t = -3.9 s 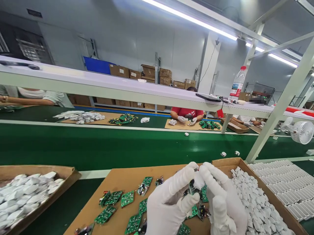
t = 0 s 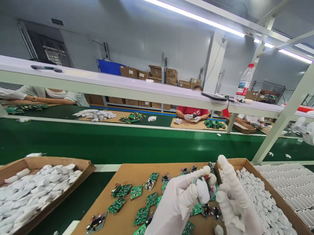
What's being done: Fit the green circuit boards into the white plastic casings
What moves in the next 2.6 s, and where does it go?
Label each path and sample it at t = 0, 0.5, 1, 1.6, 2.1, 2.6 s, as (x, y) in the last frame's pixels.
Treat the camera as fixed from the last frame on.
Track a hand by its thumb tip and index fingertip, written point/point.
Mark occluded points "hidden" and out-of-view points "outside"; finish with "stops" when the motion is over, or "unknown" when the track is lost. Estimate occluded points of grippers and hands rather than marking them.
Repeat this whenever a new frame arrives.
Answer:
green circuit board: (209, 187) (208, 189) (202, 182) (202, 179) (202, 182) (202, 186)
white plastic casing: (203, 191) (204, 190) (194, 183) (196, 178) (197, 182) (200, 188)
left hand: (204, 180)/(213, 175) (206, 181)/(206, 207) (191, 173)/(200, 179) (193, 169)/(196, 185) (200, 172)/(206, 174) (205, 182)/(197, 202)
right hand: (217, 192)/(212, 167) (204, 203)/(209, 172) (239, 175)/(233, 163) (224, 176)/(225, 179) (215, 184)/(214, 176) (209, 190)/(209, 174)

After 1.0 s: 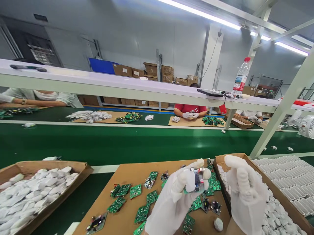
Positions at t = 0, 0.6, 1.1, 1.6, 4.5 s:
green circuit board: (198, 180) (199, 177) (199, 180) (198, 184) (201, 190)
white plastic casing: (190, 181) (192, 176) (194, 180) (196, 186) (199, 188)
left hand: (187, 172)/(197, 177) (189, 167)/(193, 183) (196, 170)/(203, 171) (200, 180)/(194, 200) (195, 184)/(201, 196)
right hand: (236, 171)/(230, 159) (221, 173)/(222, 175) (212, 181)/(210, 173) (206, 187)/(205, 171) (205, 201)/(208, 168)

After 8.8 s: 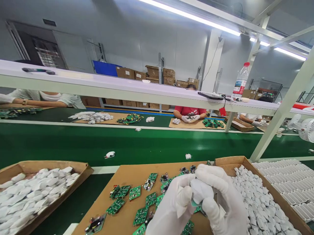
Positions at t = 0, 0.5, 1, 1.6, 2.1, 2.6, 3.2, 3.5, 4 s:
green circuit board: (197, 198) (197, 200) (199, 193) (190, 193) (203, 207) (199, 185) hidden hidden hidden
white plastic casing: (197, 191) (198, 194) (200, 189) (186, 187) (200, 200) (197, 181) hidden hidden hidden
white plastic casing: (206, 191) (206, 195) (208, 191) (194, 183) (210, 201) (202, 182) hidden hidden hidden
left hand: (194, 186)/(197, 190) (192, 191)/(195, 186) (198, 179)/(200, 192) (183, 186)/(193, 164) (196, 194)/(199, 206) (200, 180)/(196, 188) (172, 179)/(176, 175) (178, 189)/(179, 177) (178, 195)/(182, 187)
right hand: (208, 203)/(202, 176) (203, 211)/(204, 186) (203, 203)/(204, 171) (195, 212)/(204, 172) (213, 219)/(209, 179) (198, 187)/(194, 165) (188, 159)/(189, 155) (206, 155)/(207, 151) (236, 170)/(236, 166)

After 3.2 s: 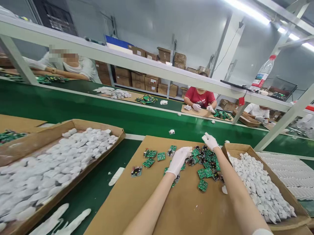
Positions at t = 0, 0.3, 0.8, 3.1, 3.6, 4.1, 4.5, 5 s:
white plastic casing: hidden hidden hidden hidden hidden hidden (223, 138) (204, 150)
left hand: (191, 149)/(192, 148) (194, 159)/(194, 151) (193, 163)/(195, 159) (193, 151)/(191, 146) (195, 153)/(193, 147) (195, 153)/(194, 148) (197, 152)/(195, 148) (196, 151)/(194, 144)
right hand: (201, 139)/(202, 136) (216, 138)/(217, 136) (241, 154)/(241, 151) (243, 141)/(242, 140) (236, 147)/(237, 146) (237, 148)/(239, 146) (222, 136)/(219, 138) (206, 151)/(203, 149)

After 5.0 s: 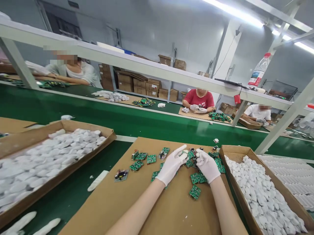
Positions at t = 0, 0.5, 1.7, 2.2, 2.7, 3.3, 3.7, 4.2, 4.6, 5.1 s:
green circuit board: (181, 153) (188, 159) (188, 154) (189, 156) (186, 156) (191, 155) (188, 156) (188, 156) (190, 158) (189, 159)
white plastic casing: (198, 152) (192, 157) (194, 155) (196, 160) (198, 162) (195, 155) (195, 156) (192, 158) stops
left hand: (188, 153)/(187, 146) (190, 155)/(188, 160) (189, 153)/(188, 148) (188, 153)/(190, 149) (185, 149)/(186, 157) (188, 154)/(190, 150) (191, 159)/(189, 147) (188, 157)/(187, 147) (189, 155)/(191, 151) (190, 157)/(191, 152)
right hand: (200, 153)/(197, 151) (194, 152)/(190, 158) (199, 156)/(195, 151) (198, 152)/(194, 152) (198, 152)/(194, 154) (198, 155)/(194, 150) (193, 158)/(193, 149) (192, 164)/(188, 153) (193, 157)/(194, 153) (192, 161)/(191, 161)

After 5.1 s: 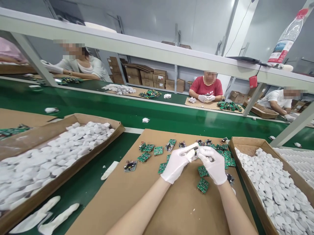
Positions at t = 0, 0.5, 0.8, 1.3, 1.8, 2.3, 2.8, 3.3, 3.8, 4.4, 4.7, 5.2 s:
green circuit board: (196, 151) (197, 154) (195, 154) (196, 152) (193, 153) (193, 153) (192, 153) (192, 154) (192, 155) (187, 145) stops
white plastic casing: (199, 151) (199, 152) (196, 152) (197, 150) (193, 149) (193, 151) (192, 151) (192, 152) (193, 153) (186, 143) stops
left hand: (196, 150)/(198, 144) (196, 150)/(198, 145) (197, 152)/(198, 146) (194, 148)/(197, 145) (191, 148)/(194, 144) (191, 148)/(195, 145) (189, 149)/(194, 145) (192, 149)/(195, 145) (193, 150)/(198, 146) (184, 142)/(188, 138) (184, 140)/(188, 138) (184, 141)/(188, 135)
right hand: (199, 154)/(198, 153) (201, 151)/(198, 151) (199, 150)/(204, 149) (204, 149)/(198, 148) (194, 159)/(192, 147) (194, 160)/(197, 145) (197, 161)/(203, 145) (195, 161)/(198, 147) (196, 161)/(195, 147) (204, 155)/(211, 171) (151, 199)/(177, 215) outside

